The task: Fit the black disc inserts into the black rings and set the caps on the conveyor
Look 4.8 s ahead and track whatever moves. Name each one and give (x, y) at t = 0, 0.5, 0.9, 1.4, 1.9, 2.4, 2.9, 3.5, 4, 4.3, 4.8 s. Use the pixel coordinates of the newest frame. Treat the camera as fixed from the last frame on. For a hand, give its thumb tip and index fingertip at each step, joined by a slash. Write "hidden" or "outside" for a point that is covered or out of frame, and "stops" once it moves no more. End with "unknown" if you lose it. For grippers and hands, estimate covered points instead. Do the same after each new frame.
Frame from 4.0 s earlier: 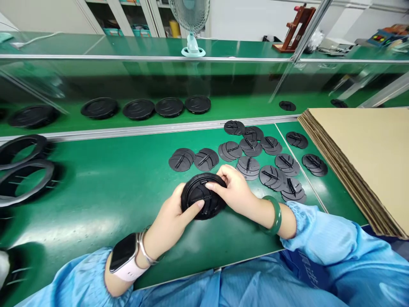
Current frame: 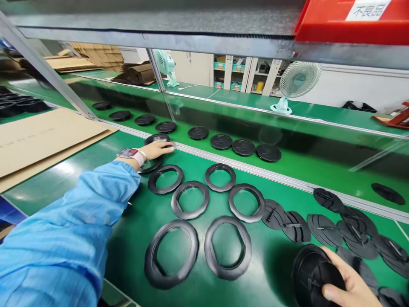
black round cap: hidden outside (359, 283) (393, 214) (308, 159) (315, 169) stops
black plastic ring: (247, 202) (247, 202) (248, 198) (312, 274) outside (309, 296) (294, 261) (290, 260) (293, 263) (293, 265) (296, 267)
black plastic ring: (150, 162) (166, 178) stops
black plastic ring: (157, 141) (150, 162) stops
black disc insert: (273, 213) (273, 213) (273, 213) (273, 213) (273, 213) (286, 212) (324, 272) (315, 274) (313, 273) (312, 275) (305, 272)
left hand: (175, 150)/(173, 146) (225, 228)/(228, 205) (264, 229)/(261, 209) outside/(310, 291) outside outside/(304, 301) (309, 301)/(289, 264) (308, 300)/(285, 258) (307, 301)/(290, 265) (306, 305)/(288, 268) (313, 303)/(288, 251)

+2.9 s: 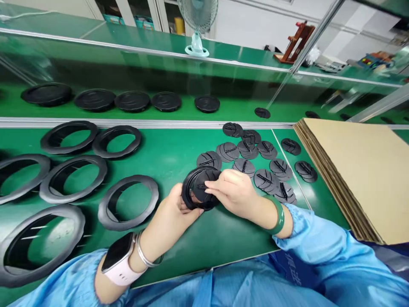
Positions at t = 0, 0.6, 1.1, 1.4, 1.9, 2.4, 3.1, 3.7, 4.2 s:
black plastic ring: (201, 188) (200, 189) (202, 190) (203, 191) (202, 192) (202, 195) (201, 201) (205, 187) (212, 170)
black plastic ring: (129, 202) (129, 202) (129, 202) (129, 202) (129, 202) (129, 202) (129, 202) (128, 207) (182, 206)
black disc insert: (206, 184) (203, 189) (204, 189) (205, 191) (202, 191) (202, 195) (201, 201) (206, 187) (213, 169)
left hand: (204, 209)/(195, 193) (205, 208)/(194, 190) (204, 209)/(195, 193) (205, 211)/(195, 196) (204, 208)/(194, 184) (199, 197)/(196, 188) (199, 202)/(197, 193) (125, 242)/(135, 226) (169, 192)/(176, 200)
right hand: (209, 192)/(205, 190) (208, 192)/(203, 191) (206, 193)/(200, 187) (208, 194)/(199, 184) (209, 180)/(209, 178) (208, 182)/(212, 183) (199, 204)/(203, 187) (211, 180)/(208, 172) (226, 159)/(217, 159)

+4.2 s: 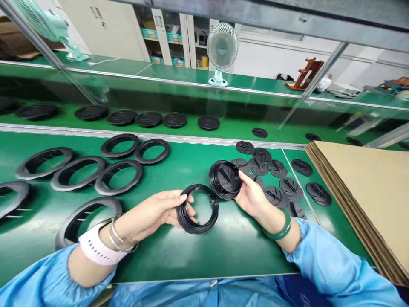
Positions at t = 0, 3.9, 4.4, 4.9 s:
black plastic ring: (226, 179) (211, 123) stops
black plastic ring: (198, 208) (203, 198) (206, 200) (207, 195)
black disc insert: (227, 178) (211, 123) stops
left hand: (191, 192)/(194, 202) (200, 207)/(203, 202) (201, 213)/(202, 200) (203, 213)/(206, 193)

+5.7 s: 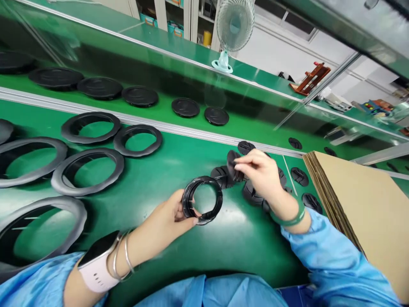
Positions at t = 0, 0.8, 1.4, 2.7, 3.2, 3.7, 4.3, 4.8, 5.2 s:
black plastic ring: (203, 200) (224, 199) (221, 200) (233, 210) (208, 225) hidden (263, 123) (259, 134) (259, 134)
black plastic ring: (137, 140) (137, 140) (137, 140) (137, 140) (137, 140) (141, 142) (219, 232) (215, 216) (214, 209)
black disc insert: (234, 165) (220, 199) (221, 201) (225, 208) (210, 218) (245, 232) (261, 123) (259, 134) (259, 134)
black disc insert: (246, 148) (246, 148) (246, 148) (246, 148) (246, 148) (246, 148) (246, 148) (245, 146) (236, 201)
left hand: (201, 218)/(196, 204) (216, 219)/(207, 197) (213, 220)/(204, 201) (214, 208)/(208, 198) (210, 211)/(206, 204) (147, 166)/(145, 149) (214, 215)/(210, 232) (212, 235)/(210, 224) (212, 234)/(210, 205)
right hand: (235, 162)/(234, 161) (222, 202)/(214, 203) (220, 203)/(210, 194) (220, 192)/(224, 191) (211, 212)/(213, 196) (226, 194)/(220, 183) (246, 129)/(248, 124) (242, 144)/(243, 144) (233, 203)/(231, 199)

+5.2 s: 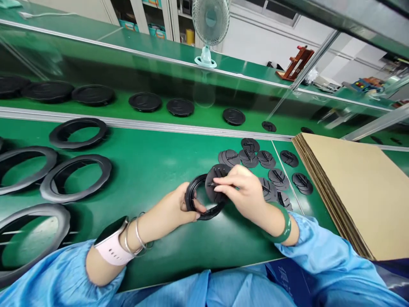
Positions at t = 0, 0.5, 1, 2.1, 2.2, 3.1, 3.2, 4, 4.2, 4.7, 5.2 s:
black plastic ring: (204, 196) (206, 188) (205, 189) (206, 191) (206, 191) (207, 189) (207, 192) (204, 201) (201, 190) (183, 106) (179, 107)
black disc insert: (219, 182) (210, 187) (208, 188) (209, 189) (209, 189) (207, 189) (208, 192) (204, 201) (201, 190) (182, 105) (179, 107)
left hand: (202, 217)/(200, 193) (206, 212)/(201, 186) (204, 211)/(198, 190) (204, 211)/(198, 196) (204, 211)/(197, 195) (207, 216)/(197, 183) (207, 212)/(198, 186) (202, 203)/(200, 189) (189, 183)/(187, 174) (186, 195)/(187, 184) (133, 172)/(127, 160)
right hand: (217, 185)/(215, 182) (210, 190)/(207, 187) (211, 194)/(204, 193) (214, 194)/(202, 189) (214, 194)/(202, 190) (216, 179)/(212, 170) (213, 181)/(211, 178) (202, 206)/(206, 189) (201, 185)/(203, 176) (177, 121)/(178, 111) (192, 131)/(191, 114)

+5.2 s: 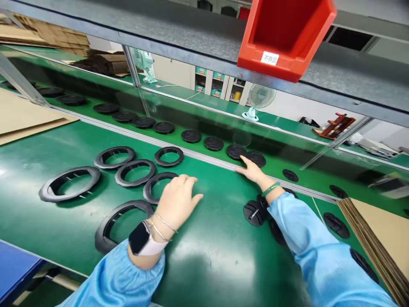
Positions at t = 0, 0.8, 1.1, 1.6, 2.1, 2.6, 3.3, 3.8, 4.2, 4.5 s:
black plastic ring: (161, 188) (258, 245) (255, 249) (249, 255) (248, 230) (237, 210) (249, 237) (247, 234) (248, 236) (249, 238)
black disc insert: (290, 176) (288, 174) (284, 172) (280, 173) (276, 231) (260, 259) (259, 238) (257, 235) (258, 237) (257, 239)
left hand: (199, 194)/(197, 183) (263, 247)/(262, 230) (257, 248)/(257, 237) (256, 234)/(251, 250) (254, 227)/(252, 232) (250, 219)/(243, 216) (258, 259)/(247, 232) (259, 258)/(248, 233) (258, 260)/(248, 234) (257, 261)/(249, 236)
right hand: (238, 170)/(239, 156) (287, 174)/(289, 170) (285, 173)/(284, 170) (284, 174)/(284, 172) (279, 231)/(277, 229) (259, 262)/(258, 260) (264, 242)/(260, 241) (263, 241)/(257, 240) (262, 242)/(255, 233) (262, 245)/(253, 227)

